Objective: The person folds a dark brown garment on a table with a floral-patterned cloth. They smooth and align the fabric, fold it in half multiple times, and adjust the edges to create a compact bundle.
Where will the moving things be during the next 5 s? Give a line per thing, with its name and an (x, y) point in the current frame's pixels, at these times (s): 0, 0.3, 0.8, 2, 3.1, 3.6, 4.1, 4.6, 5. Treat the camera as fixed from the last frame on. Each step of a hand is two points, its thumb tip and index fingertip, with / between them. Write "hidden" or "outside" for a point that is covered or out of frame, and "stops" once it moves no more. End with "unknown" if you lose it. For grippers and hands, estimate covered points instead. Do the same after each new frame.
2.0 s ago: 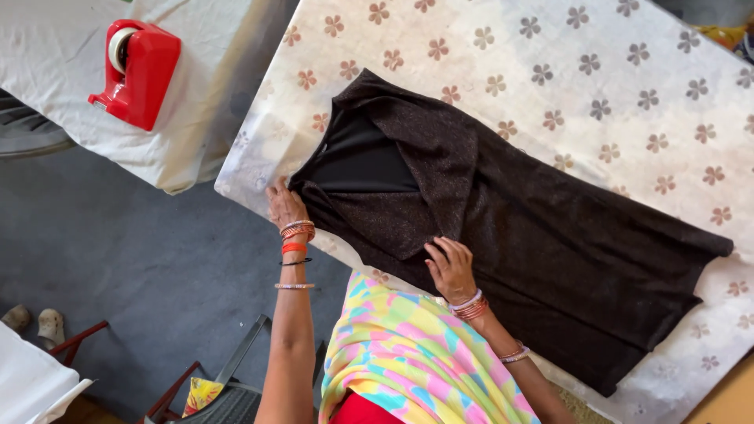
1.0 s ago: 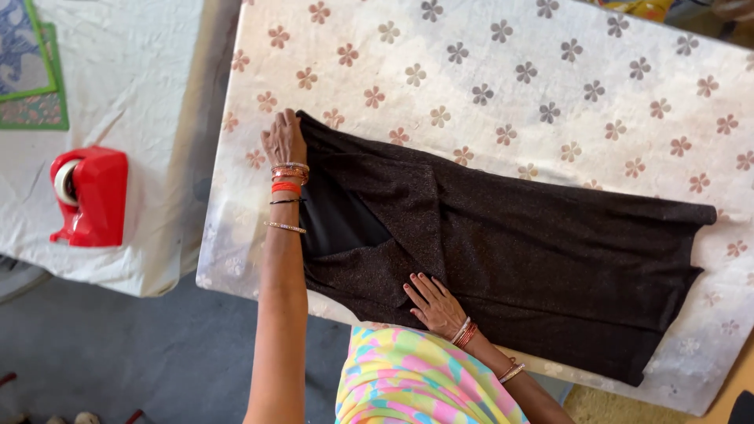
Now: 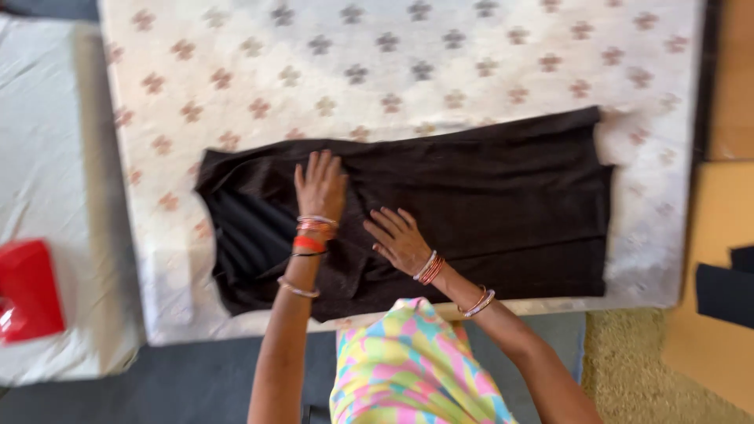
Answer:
dark brown glittery wrap dress: (412, 221) (411, 222) (423, 222) (420, 209) (435, 206) (435, 211) (427, 216) (428, 204) (468, 194)
left hand: (347, 177)/(335, 162) (330, 153)/(329, 138) (332, 146)/(329, 143) (445, 246)/(445, 234) (380, 125)/(376, 131) (390, 134)/(382, 128) (374, 134)/(370, 135) (458, 231)/(453, 207) (368, 315)/(359, 303)
right hand: (376, 248)/(370, 218) (537, 140)/(533, 124) (586, 92)/(583, 89) (594, 200)/(597, 200) (604, 63)/(608, 73) (592, 83)/(610, 76) (578, 79)/(591, 70) (562, 147)/(573, 110) (589, 252)/(622, 237)

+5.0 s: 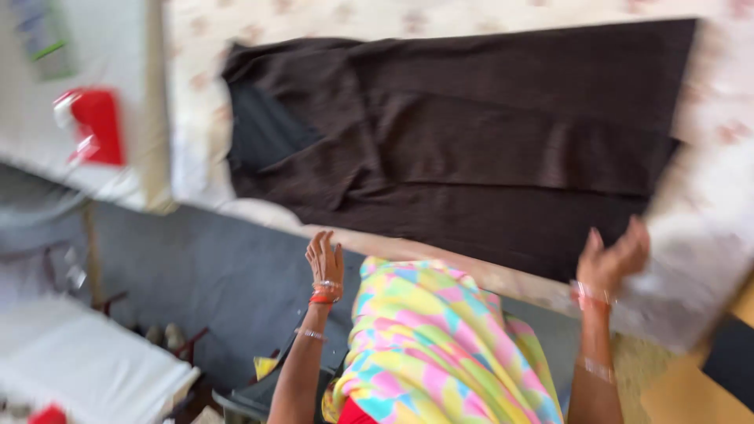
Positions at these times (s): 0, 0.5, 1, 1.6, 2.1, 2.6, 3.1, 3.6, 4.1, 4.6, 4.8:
dark brown glittery wrap dress: (459, 144) (449, 148) (417, 139) (419, 147) (420, 158) (418, 174) (406, 162) (410, 169) (408, 173) (429, 196) (446, 203)
left hand: (340, 243)/(334, 230) (317, 230)/(306, 226) (305, 229)/(301, 231) (299, 231)/(294, 232) (301, 242)/(296, 240) (306, 254)/(299, 255) (308, 252)/(304, 255) (298, 256)/(300, 259) (309, 257)/(305, 267) (300, 255)/(293, 240) (291, 258)/(282, 250)
right hand: (582, 227)/(621, 213) (590, 293)/(612, 295) (615, 280)/(620, 280) (625, 281)/(624, 289) (617, 300)/(626, 299) (611, 316)/(622, 316) (595, 294)/(605, 283) (616, 299)/(617, 301) (599, 316)/(613, 324) (603, 265)/(613, 256) (557, 253)/(563, 232)

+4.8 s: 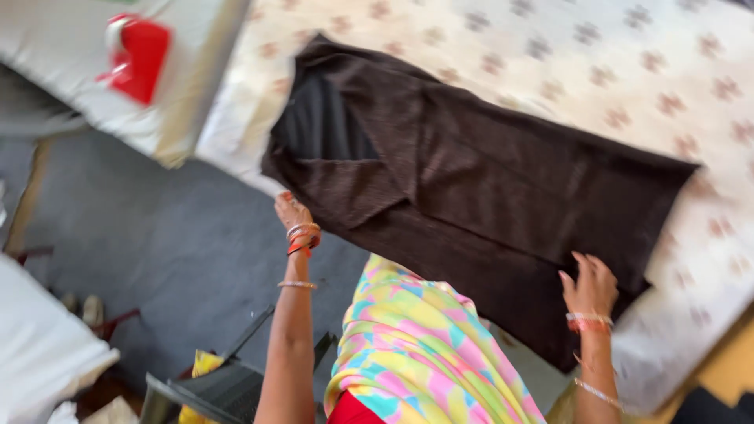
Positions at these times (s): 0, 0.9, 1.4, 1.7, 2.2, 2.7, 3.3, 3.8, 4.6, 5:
dark brown glittery wrap dress: (471, 194) (417, 194) (413, 180) (429, 190) (433, 194) (459, 184) (500, 197) (505, 204) (513, 204) (468, 213)
left hand: (297, 200)/(291, 188) (268, 193)/(261, 192) (254, 190)/(251, 189) (252, 184)/(249, 185) (245, 188)/(236, 191) (350, 142)/(345, 127) (487, 115)/(490, 102) (466, 100)/(469, 95) (377, 207)/(383, 199) (366, 184)/(375, 170)
right hand: (563, 269)/(576, 251) (260, 169)/(255, 148) (246, 149)/(235, 143) (259, 160)/(247, 147) (505, 218)/(523, 208) (671, 197)/(697, 185) (694, 170)/(709, 155) (711, 155)/(722, 158) (557, 278)/(590, 265) (447, 252)/(452, 237)

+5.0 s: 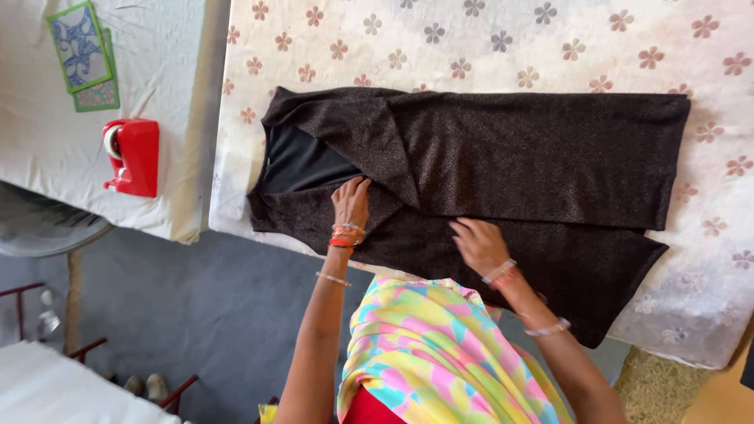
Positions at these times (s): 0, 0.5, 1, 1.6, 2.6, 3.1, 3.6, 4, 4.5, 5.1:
dark brown glittery wrap dress: (465, 194) (430, 201) (407, 194) (401, 178) (463, 185) (461, 182) (470, 187) (477, 187) (481, 204) (459, 188)
left hand: (360, 194)/(365, 178) (364, 195)/(359, 173) (379, 191)/(373, 176) (360, 175)/(357, 172) (367, 204)/(349, 193) (375, 206)/(359, 190) (371, 207)/(355, 195) (313, 190)/(296, 184) (290, 208)/(264, 211) (284, 208)/(263, 203)
right hand: (455, 239)/(455, 222) (399, 177)/(401, 172) (386, 154)/(390, 146) (380, 173)/(388, 157) (627, 312)/(633, 316) (629, 259)/(647, 266) (650, 275)/(659, 284) (633, 272)/(644, 287) (655, 278)/(663, 290) (644, 281)/(665, 284)

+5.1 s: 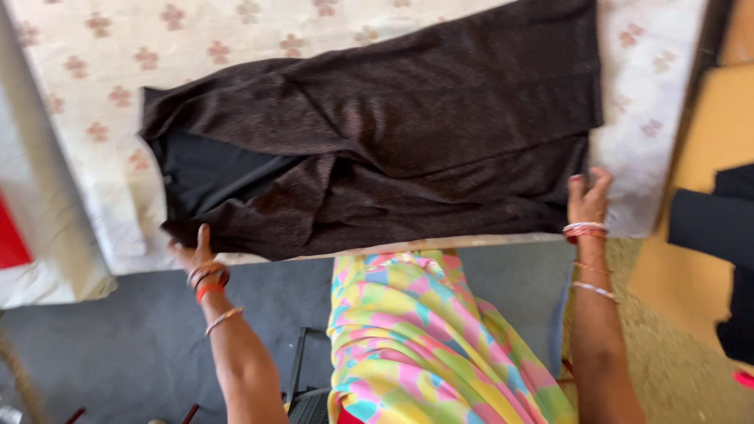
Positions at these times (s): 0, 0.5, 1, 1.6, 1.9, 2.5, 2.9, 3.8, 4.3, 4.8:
dark brown glittery wrap dress: (383, 144) (366, 138) (381, 142) (386, 131) (372, 121) (376, 126) (360, 127) (375, 153) (359, 147) (357, 142)
left hand: (205, 229)/(179, 231) (232, 254)/(185, 239) (315, 160)/(321, 134) (272, 63)/(260, 51) (337, 145)/(325, 130) (329, 137)/(323, 136) (366, 179)/(358, 156) (205, 242)/(177, 240) (182, 235)/(161, 241) (160, 234)/(147, 245)
right hand: (579, 176)/(597, 172) (556, 209)/(575, 195) (538, 139)/(538, 117) (557, 33)/(564, 11) (523, 132)/(531, 123) (551, 95)/(556, 90) (462, 159)/(469, 141) (534, 211)/(573, 191) (505, 210)/(539, 186) (486, 209)/(513, 187)

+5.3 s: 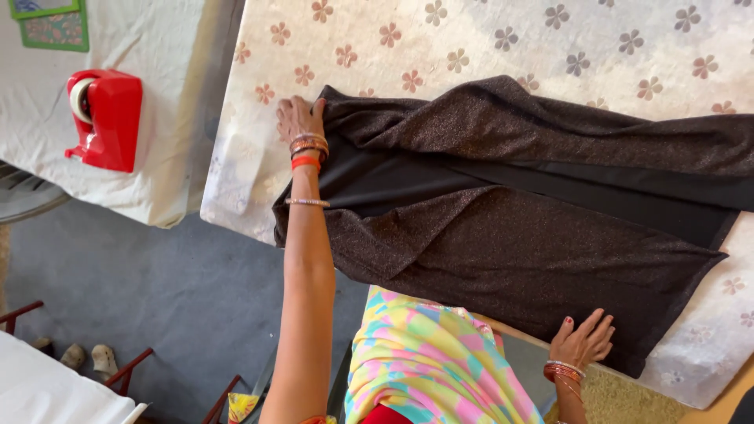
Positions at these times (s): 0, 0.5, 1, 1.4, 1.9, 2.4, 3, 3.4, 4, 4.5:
dark brown glittery wrap dress: (512, 210) (516, 210) (518, 208) (512, 208) (509, 205) (489, 192) (494, 177) (501, 170) (501, 163) (516, 173)
left hand: (314, 96)/(296, 95) (313, 84)/(308, 78) (328, 88)/(314, 83) (374, 262)/(373, 236) (290, 201)/(266, 192) (267, 198)/(252, 199) (436, 229)/(438, 193) (466, 221)/(478, 188) (456, 231)/(461, 204) (440, 182)/(428, 165)
right hand: (570, 315)/(604, 308) (565, 321)/(596, 316) (565, 323)/(596, 318) (568, 322)/(598, 317) (562, 322)/(592, 315) (554, 321)/(582, 312) (530, 331)/(555, 316) (477, 299)/(480, 277) (519, 298)/(525, 275) (655, 267)/(695, 259)

